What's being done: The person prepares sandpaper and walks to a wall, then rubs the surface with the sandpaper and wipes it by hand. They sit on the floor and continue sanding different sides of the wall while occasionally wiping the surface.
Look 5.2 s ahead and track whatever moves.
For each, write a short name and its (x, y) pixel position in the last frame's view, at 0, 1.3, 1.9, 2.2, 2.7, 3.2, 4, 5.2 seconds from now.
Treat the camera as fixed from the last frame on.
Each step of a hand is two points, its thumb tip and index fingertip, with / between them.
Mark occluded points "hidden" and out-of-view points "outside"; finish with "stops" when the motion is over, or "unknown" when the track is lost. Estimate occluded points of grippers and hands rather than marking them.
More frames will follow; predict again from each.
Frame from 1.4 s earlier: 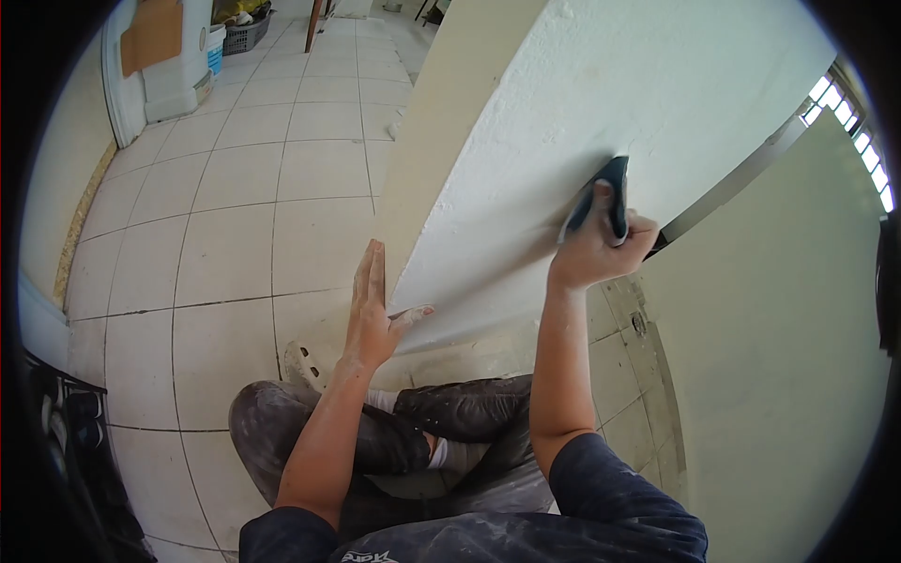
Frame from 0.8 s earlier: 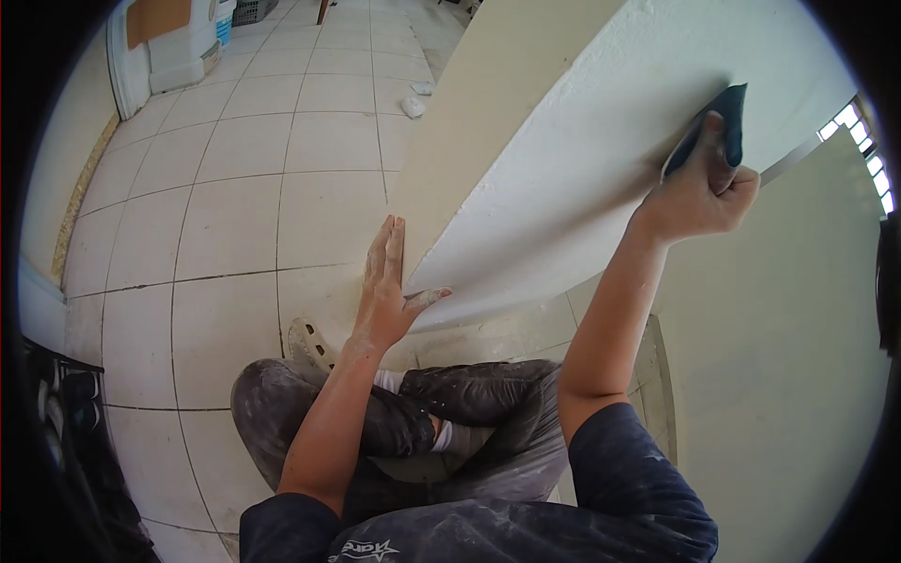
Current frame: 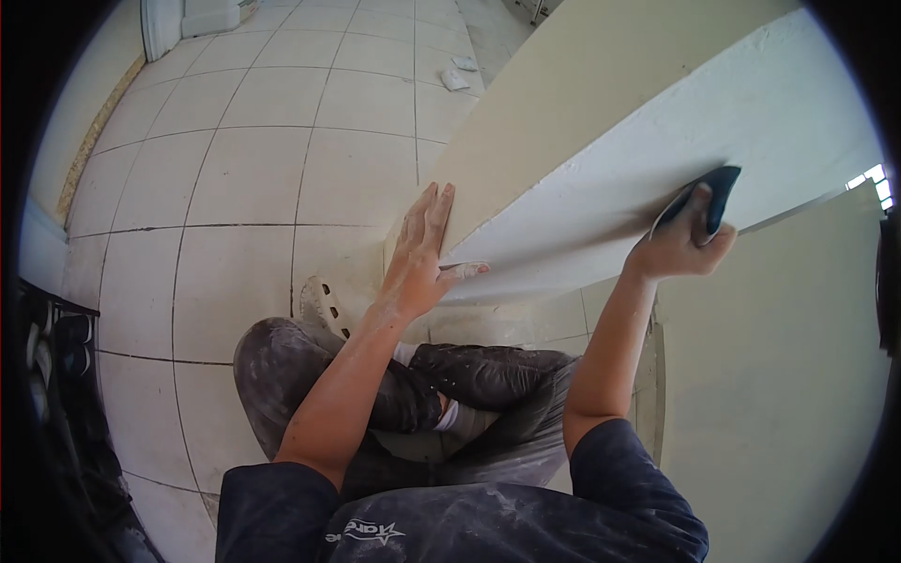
folded blue and brown sandpaper: (704, 200) (700, 212) (779, 169) (705, 204) (745, 184) (718, 202) (727, 196) (760, 160)
right hand: (711, 177)/(700, 224) (706, 189)/(689, 224) (774, 156)/(755, 195) (713, 185)/(702, 228) (752, 167)/(740, 220) (722, 187)/(707, 226) (735, 170)/(721, 211) (749, 151)/(760, 189)

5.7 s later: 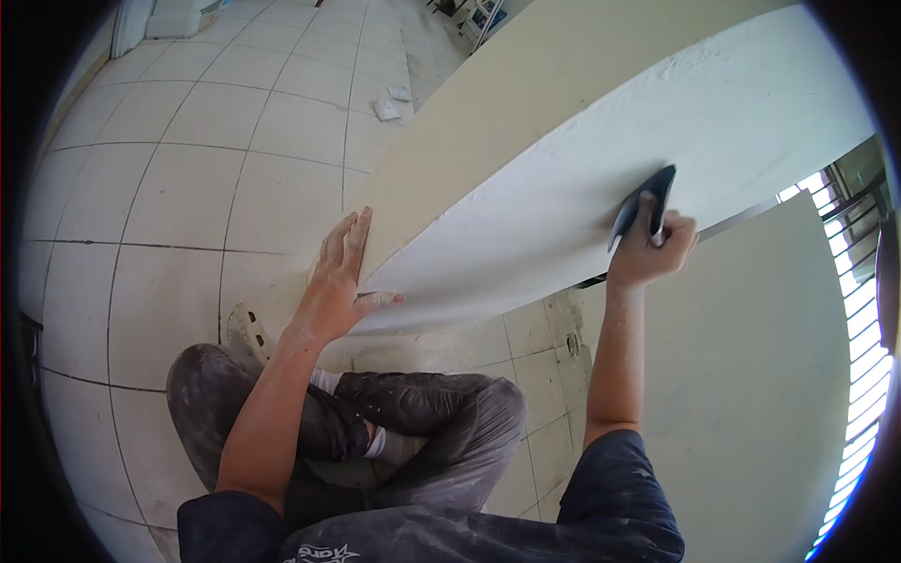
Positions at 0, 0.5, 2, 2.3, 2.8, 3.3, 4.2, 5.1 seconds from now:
folded blue and brown sandpaper: (646, 204) (676, 322) (654, 326) (615, 281) (577, 258) (537, 266) (567, 252) (625, 256)
left hand: (398, 299)/(364, 206) (402, 303)/(370, 211) (428, 289)/(461, 258) (390, 393)/(406, 358) (393, 392)/(391, 362) (391, 391)/(389, 371) (388, 395)/(385, 371) (416, 299)/(367, 214)
right hand: (647, 193)/(655, 217) (680, 312)/(678, 313) (658, 319)/(649, 315) (616, 283)/(612, 299) (576, 258)/(575, 280) (563, 263)/(564, 277) (562, 263)/(570, 270) (616, 254)/(608, 265)

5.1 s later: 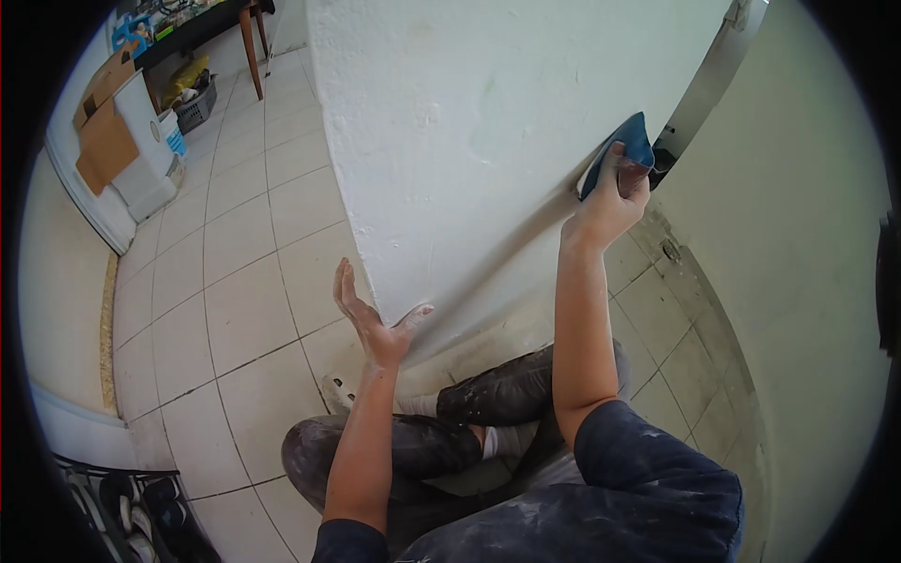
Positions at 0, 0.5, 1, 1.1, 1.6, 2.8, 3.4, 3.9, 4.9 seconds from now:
folded blue and brown sandpaper: (621, 153) (627, 151) (600, 178) (560, 210) (625, 142) (655, 53) (579, 160) (581, 145) (613, 43)
left hand: (436, 311)/(349, 268) (401, 315)/(352, 275) (386, 319)/(338, 275) (388, 319)/(340, 275) (395, 321)/(344, 273) stops
right hand: (609, 157)/(609, 174) (610, 153)/(615, 159) (581, 181)/(589, 185) (565, 192)/(574, 198) (620, 133)/(624, 138) (627, 59)/(641, 68) (578, 142)/(590, 147) (577, 131)/(590, 136) (583, 54)/(605, 94)

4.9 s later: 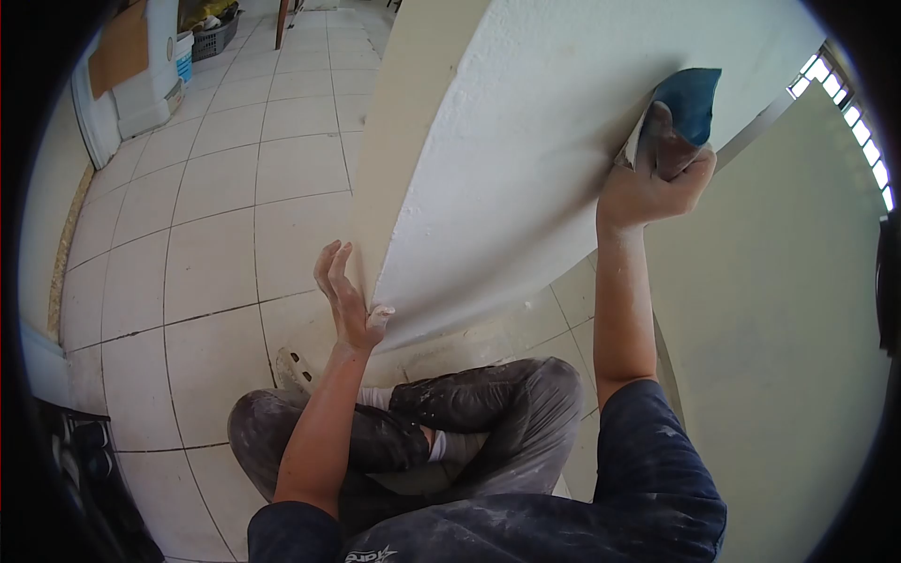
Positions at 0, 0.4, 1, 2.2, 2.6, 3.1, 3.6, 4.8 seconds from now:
folded blue and brown sandpaper: (676, 118) (682, 115) (649, 157) (673, 105) (669, 265) (694, 299) (631, 261) (623, 243)
right hand: (647, 116)/(654, 157) (651, 119)/(660, 146) (628, 152)/(635, 167) (651, 112)/(660, 157) (668, 259)/(658, 257) (694, 281)/(682, 280) (627, 254)/(621, 248) (631, 236)/(624, 229)

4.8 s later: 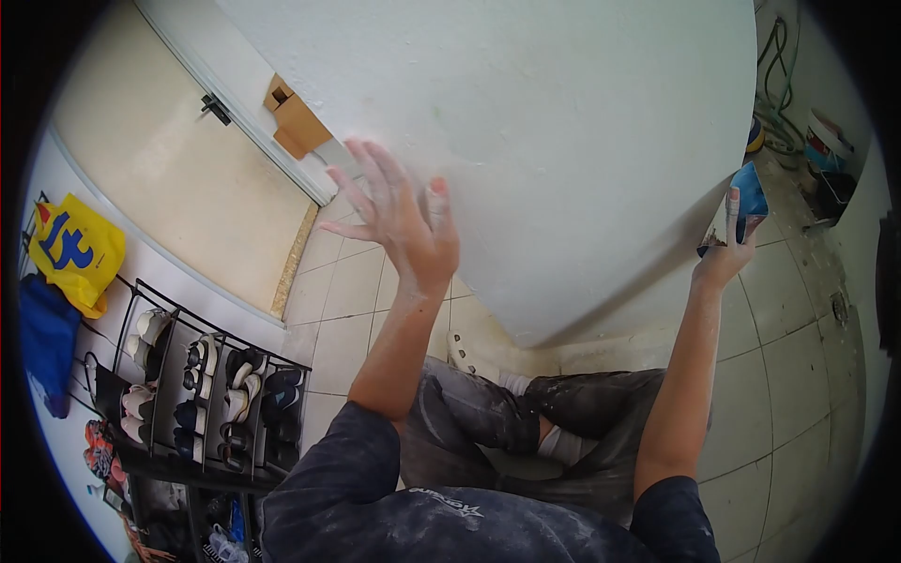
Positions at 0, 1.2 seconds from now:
folded blue and brown sandpaper: (739, 207) (417, 133)
left hand: (449, 181)/(377, 143) (500, 293)/(450, 250)
right hand: (736, 193)/(745, 189) (416, 138)/(435, 168)

